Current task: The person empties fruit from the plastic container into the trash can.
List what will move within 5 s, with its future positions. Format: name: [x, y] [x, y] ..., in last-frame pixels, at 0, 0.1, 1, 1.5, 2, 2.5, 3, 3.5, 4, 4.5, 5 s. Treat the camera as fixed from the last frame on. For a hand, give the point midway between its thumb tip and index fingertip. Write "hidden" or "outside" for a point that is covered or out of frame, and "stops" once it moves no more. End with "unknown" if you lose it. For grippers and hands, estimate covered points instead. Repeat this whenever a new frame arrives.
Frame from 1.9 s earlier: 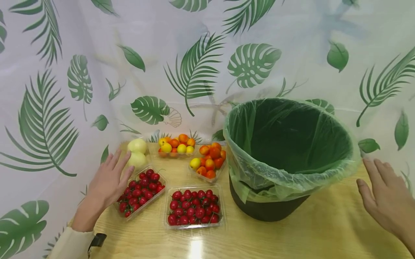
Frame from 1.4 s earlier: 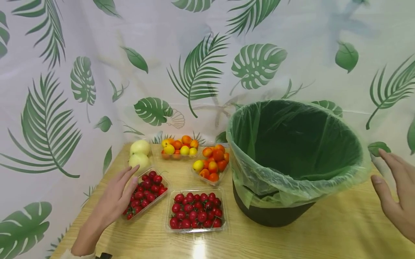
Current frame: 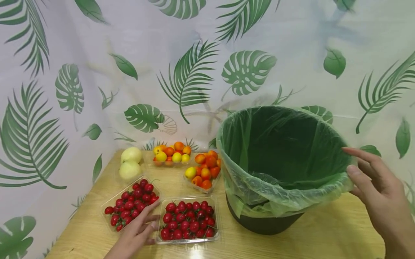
clear plastic container: [187, 220] [187, 220] [193, 215] [191, 218] [184, 206] [169, 179] [161, 153] [167, 132] [196, 111] [221, 102] [240, 104]
bunch of red cherries: [187, 220] [187, 220] [193, 215] [191, 218] [184, 206] [169, 179] [161, 153] [167, 132] [195, 111] [219, 103] [237, 106]
left hand: [171, 204] [172, 204] [177, 204] [177, 204] [167, 197] [151, 176] [142, 157] [146, 137] [170, 112] [192, 101] [212, 103]

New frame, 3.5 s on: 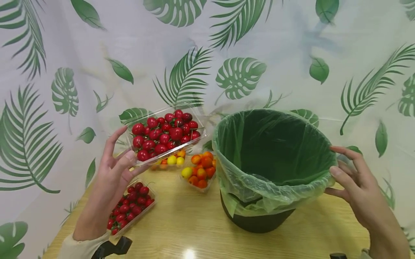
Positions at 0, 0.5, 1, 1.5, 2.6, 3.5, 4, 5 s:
clear plastic container: [165, 134] [193, 113] [216, 104] [234, 107] [247, 117] [248, 118] [247, 118] [250, 124]
bunch of red cherries: [165, 134] [192, 113] [214, 106] [231, 108] [247, 116] [248, 119] [248, 120] [251, 130]
left hand: [143, 139] [168, 114] [188, 104] [207, 106] [229, 118] [230, 123] [231, 126] [236, 135]

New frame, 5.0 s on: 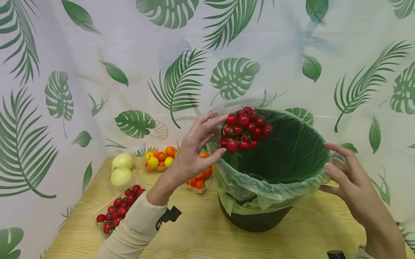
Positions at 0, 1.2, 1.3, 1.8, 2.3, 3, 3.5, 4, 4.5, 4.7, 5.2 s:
clear plastic container: [244, 124] [240, 123] [240, 122] [230, 112] [192, 119] [168, 148] [162, 178] [178, 204] [180, 218] stops
bunch of red cherries: [245, 129] [259, 178] stops
left hand: [230, 135] [232, 135] [232, 134] [220, 129] [168, 129] [140, 158] [145, 179] [160, 197] [163, 206] [163, 208] [162, 210]

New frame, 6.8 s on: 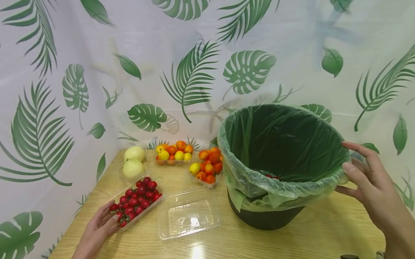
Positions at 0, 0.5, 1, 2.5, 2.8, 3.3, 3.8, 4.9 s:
clear plastic container: [135, 202] [135, 202] [133, 203] [139, 163] [147, 152] [158, 145] [168, 133] [209, 115]
bunch of red cherries: [136, 201] [136, 202] [134, 201] [139, 159] [147, 148] [160, 141] [173, 130] [210, 112]
left hand: [131, 200] [126, 201] [127, 198] [126, 163] [131, 155] [140, 146] [148, 135] [187, 117]

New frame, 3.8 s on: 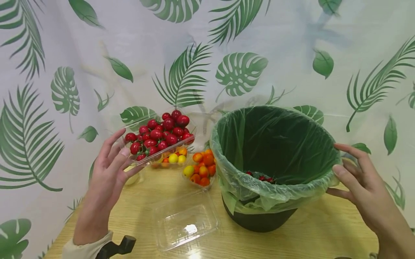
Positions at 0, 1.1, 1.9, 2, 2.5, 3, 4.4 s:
clear plastic container: [159, 137] [200, 118] [228, 114] [230, 114] [239, 117] stops
bunch of red cherries: [159, 135] [200, 116] [227, 113] [230, 113] [240, 116] [239, 117] [246, 128]
left hand: [139, 138] [178, 120] [208, 119] [211, 119] [224, 122] [229, 127] [237, 131]

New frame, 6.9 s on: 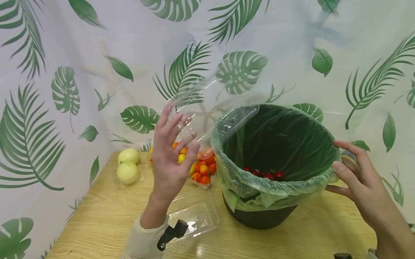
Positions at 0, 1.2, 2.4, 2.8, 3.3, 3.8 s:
clear plastic container: [211, 115] [138, 175] [133, 209] stops
left hand: [198, 131] [125, 181] [128, 208] [126, 193] [163, 170] [180, 161]

